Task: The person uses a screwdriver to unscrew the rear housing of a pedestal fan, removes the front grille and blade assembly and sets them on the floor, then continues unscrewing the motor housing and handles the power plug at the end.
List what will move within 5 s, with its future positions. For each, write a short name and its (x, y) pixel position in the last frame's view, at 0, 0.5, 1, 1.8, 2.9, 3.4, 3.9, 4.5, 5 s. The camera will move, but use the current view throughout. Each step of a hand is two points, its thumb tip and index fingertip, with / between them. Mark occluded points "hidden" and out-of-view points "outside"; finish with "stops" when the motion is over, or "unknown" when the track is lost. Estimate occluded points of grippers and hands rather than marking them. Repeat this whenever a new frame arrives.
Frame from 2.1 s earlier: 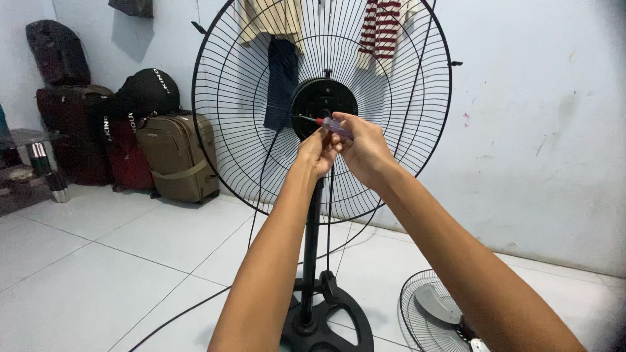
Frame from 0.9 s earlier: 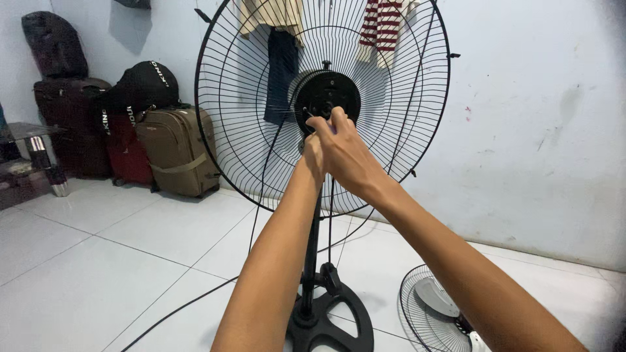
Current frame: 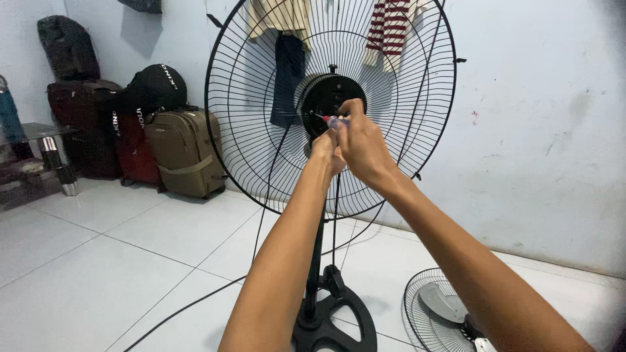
left hand: (337, 119)/(346, 123) (345, 122)/(354, 131) (343, 120)/(350, 128) (339, 151)/(343, 144) (338, 120)/(350, 119) (339, 119)/(354, 118) (344, 117)/(352, 121) (343, 120)/(347, 123) (344, 124)/(348, 124)
right hand: (336, 119)/(343, 107) (329, 136)/(326, 115) (332, 136)/(339, 97) (331, 141)/(331, 113) (333, 136)/(333, 124) (329, 135)/(330, 123) (334, 132)/(332, 127) (341, 134)/(342, 123) (336, 132)/(342, 126)

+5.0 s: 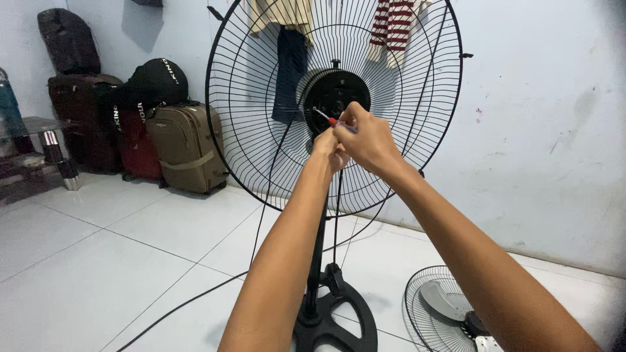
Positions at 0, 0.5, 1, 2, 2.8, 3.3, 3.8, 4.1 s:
left hand: (346, 120)/(350, 121) (307, 117)/(320, 114) (298, 121)/(308, 119) (299, 152)/(309, 147) (296, 194)/(294, 200) (297, 202)/(297, 196) stops

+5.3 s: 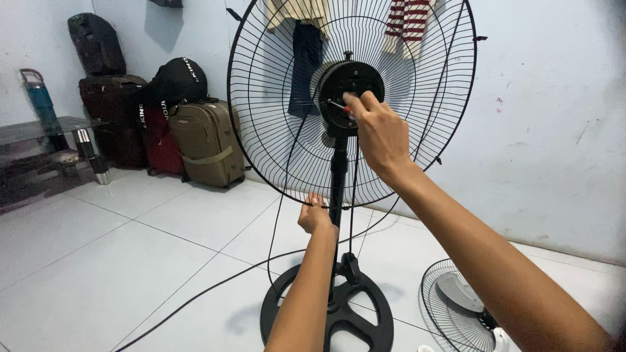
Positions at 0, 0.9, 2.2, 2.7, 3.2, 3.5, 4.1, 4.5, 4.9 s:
right hand: (357, 112)/(348, 95) (345, 115)/(349, 106) (352, 116)/(352, 108) (351, 128)/(355, 97) (346, 118)/(346, 111) (350, 127)/(345, 124) (346, 123)/(351, 132) (346, 123)/(350, 113) (348, 125)/(361, 126)

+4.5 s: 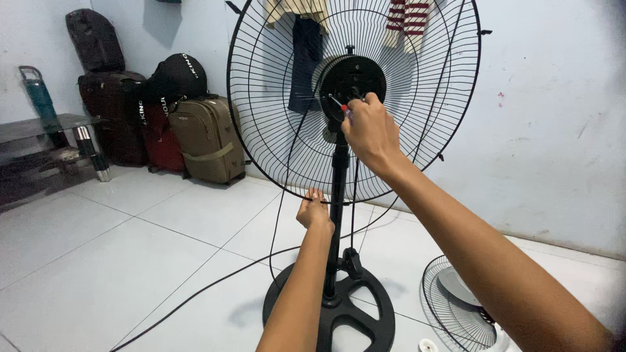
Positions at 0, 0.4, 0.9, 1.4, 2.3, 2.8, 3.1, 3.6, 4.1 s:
left hand: (314, 191)/(312, 184) (315, 191)/(313, 185) (314, 191)/(312, 184) (314, 191)/(312, 185) (315, 178)/(335, 169) (310, 96)/(332, 100) (318, 90)/(332, 97) (327, 92)/(328, 98) (322, 97)/(329, 99)
right hand: (346, 118)/(350, 108) (349, 120)/(361, 121) (348, 112)/(358, 120) (353, 124)/(363, 120) (347, 121)/(358, 117) (356, 127)/(360, 109) (354, 131)/(358, 115) stops

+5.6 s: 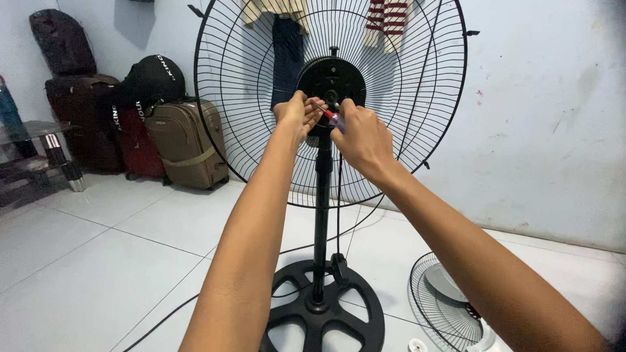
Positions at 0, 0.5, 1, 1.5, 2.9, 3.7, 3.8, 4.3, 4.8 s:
screwdriver with red and clear purple handle: (331, 115) (330, 120) (359, 179) (418, 283) outside outside outside outside (386, 318)
small metal screw: (309, 100) (308, 128) (338, 211) (375, 317) hidden outside outside outside hidden
left hand: (303, 95)/(316, 99) (305, 111)/(313, 114) (338, 196)/(348, 192) (369, 292)/(387, 291) outside outside outside outside (330, 296)/(345, 298)
right hand: (338, 132)/(346, 117) (336, 135)/(343, 130) (361, 194)/(363, 187) (404, 302)/(405, 301) outside outside outside outside (378, 335)/(379, 325)

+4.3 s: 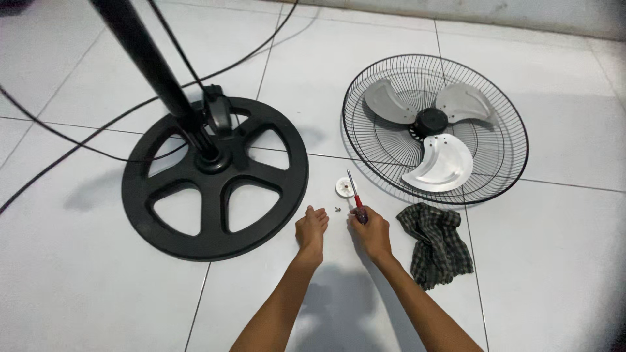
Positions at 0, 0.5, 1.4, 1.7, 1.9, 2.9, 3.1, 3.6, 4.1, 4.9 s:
screwdriver with red and clear purple handle: (357, 200) (320, 152) outside outside outside outside outside outside outside outside
left hand: (309, 208)/(323, 211) (259, 137)/(279, 135) (173, 13)/(184, 36) outside outside outside outside outside outside outside
right hand: (350, 216)/(353, 212) (312, 170)/(314, 160) outside outside outside outside outside outside outside outside

